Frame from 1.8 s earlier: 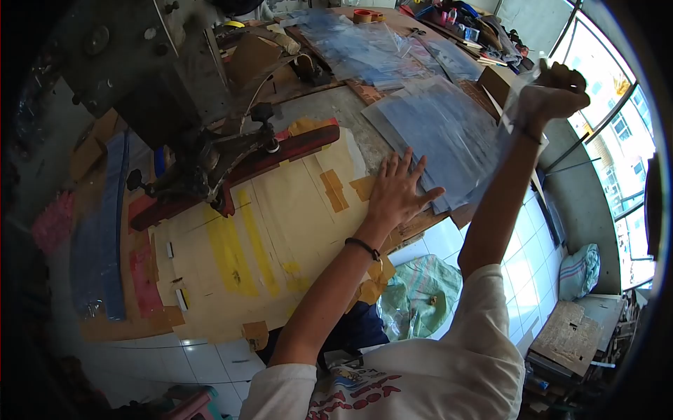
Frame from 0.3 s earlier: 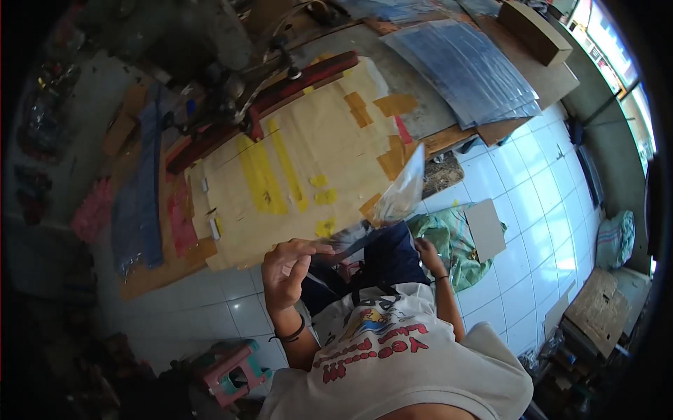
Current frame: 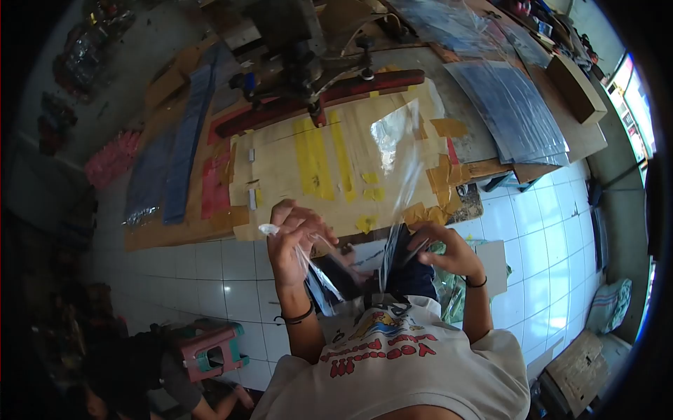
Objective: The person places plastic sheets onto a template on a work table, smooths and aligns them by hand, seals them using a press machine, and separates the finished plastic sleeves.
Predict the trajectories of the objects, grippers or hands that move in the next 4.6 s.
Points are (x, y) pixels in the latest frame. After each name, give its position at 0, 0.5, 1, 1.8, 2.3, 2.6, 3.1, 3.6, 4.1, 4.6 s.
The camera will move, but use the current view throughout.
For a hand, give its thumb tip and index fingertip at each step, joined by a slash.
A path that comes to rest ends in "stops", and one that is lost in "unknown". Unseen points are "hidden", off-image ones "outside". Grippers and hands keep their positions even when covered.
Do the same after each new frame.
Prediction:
clear plastic sheet: (379, 220) (346, 234) (338, 197) (338, 181) stops
left hand: (298, 228)/(294, 200) (271, 191)/(243, 171) (323, 171)/(304, 141) (300, 152)/(282, 127) (299, 151)/(281, 127) stops
right hand: (419, 251)/(413, 236) (428, 213)/(428, 201) (403, 186)/(402, 182) (343, 145)/(344, 121) (341, 139)/(345, 114) (341, 135)/(345, 111) (343, 134)/(350, 111) stops

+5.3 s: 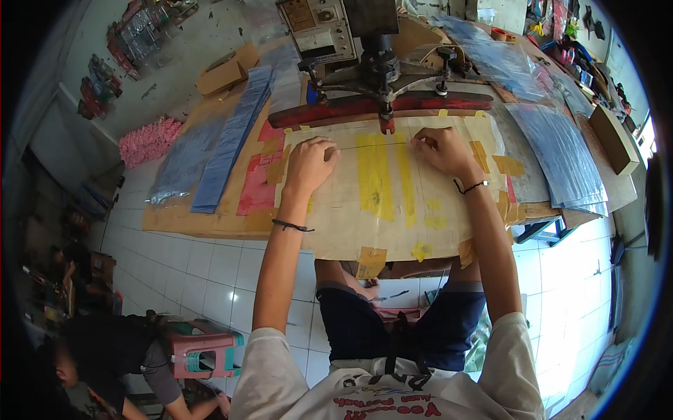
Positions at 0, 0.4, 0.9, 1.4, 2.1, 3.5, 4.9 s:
left hand: (336, 151)/(334, 144) (310, 158)/(310, 151) (315, 204)/(307, 182) (308, 205)/(309, 191) (311, 201)/(311, 194) stops
right hand: (416, 141)/(418, 143) (431, 144)/(438, 148) (439, 178)/(438, 171) (457, 191)/(455, 185) (462, 187)/(460, 184) (463, 244)/(466, 237) (409, 196)/(418, 168)

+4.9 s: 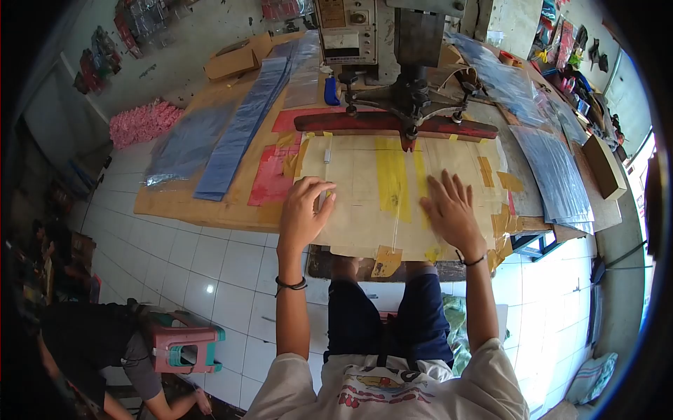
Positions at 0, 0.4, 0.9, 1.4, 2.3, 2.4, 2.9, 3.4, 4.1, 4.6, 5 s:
clear plastic sheet: (402, 207) (400, 210) (409, 226) (419, 226) (415, 240) (416, 242) (406, 219) (397, 203) stops
left hand: (332, 196)/(332, 186) (331, 195)/(332, 186) (381, 220)/(378, 206) (424, 195)/(415, 173) (397, 213)/(388, 189) (382, 212)/(370, 188) (388, 180)/(367, 152) (378, 156)/(353, 134) (374, 155)/(348, 131) (373, 153)/(349, 130) (375, 160)/(348, 136)

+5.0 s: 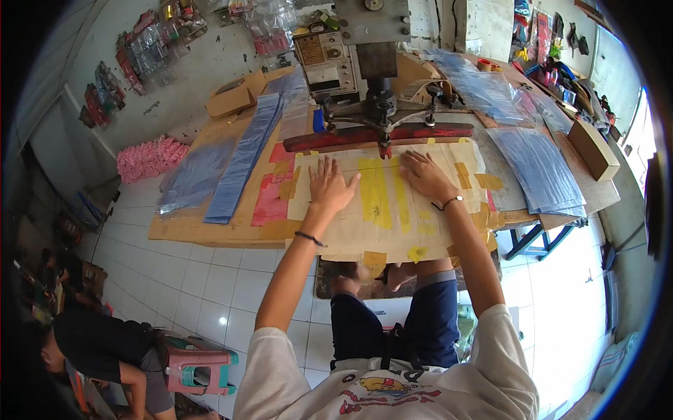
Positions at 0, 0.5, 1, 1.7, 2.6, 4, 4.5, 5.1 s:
left hand: (358, 177)/(334, 159) (357, 191)/(331, 171) (356, 197)/(332, 177) (357, 232)/(340, 206) (348, 250)/(328, 227) (348, 246)/(331, 225) (349, 250)/(332, 226) (347, 258)/(329, 236)
right hand: (403, 170)/(403, 158) (442, 194)/(439, 191) (441, 198)/(438, 190) (432, 208)/(429, 195) (436, 200)/(434, 194) (443, 224)/(447, 213) (446, 221)/(449, 214) (456, 227)/(451, 220)

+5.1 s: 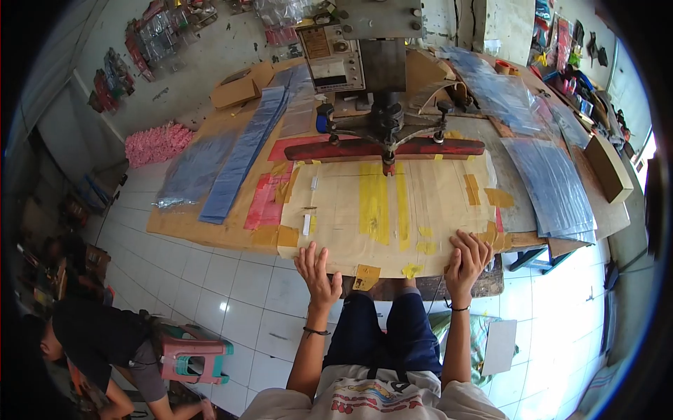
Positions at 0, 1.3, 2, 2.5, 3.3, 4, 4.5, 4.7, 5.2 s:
clear plastic sheet: (384, 224) (382, 226) (382, 225) (380, 226) (382, 226) (381, 225) (380, 239) (378, 263) (391, 255)
right hand: (458, 248)/(454, 240) (456, 248)/(452, 242) (457, 248)/(454, 241) (457, 248)/(453, 240) (457, 248)/(454, 240) (440, 229)/(439, 223) (392, 244)/(391, 220) (403, 279)/(400, 255) (440, 202)/(440, 184)

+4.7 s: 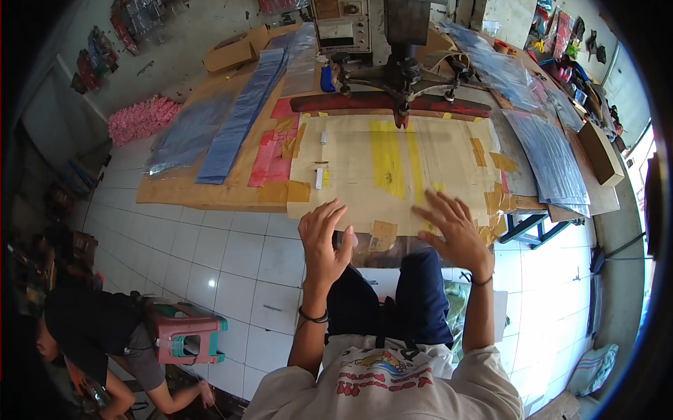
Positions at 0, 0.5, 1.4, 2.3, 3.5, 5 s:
clear plastic sheet: (397, 215) (403, 212) (415, 208) (418, 189) (127, 95) (198, 134)
left hand: (351, 230)/(343, 207) (374, 199)/(366, 174) (389, 180)/(385, 168) (351, 146)/(358, 144) (104, 101)/(106, 88) (192, 158)/(177, 148)
right hand: (423, 231)/(419, 207) (452, 160)/(451, 143) (449, 179)/(452, 165) (470, 151)/(466, 154) (480, 183)/(480, 183) (505, 174)/(503, 173)

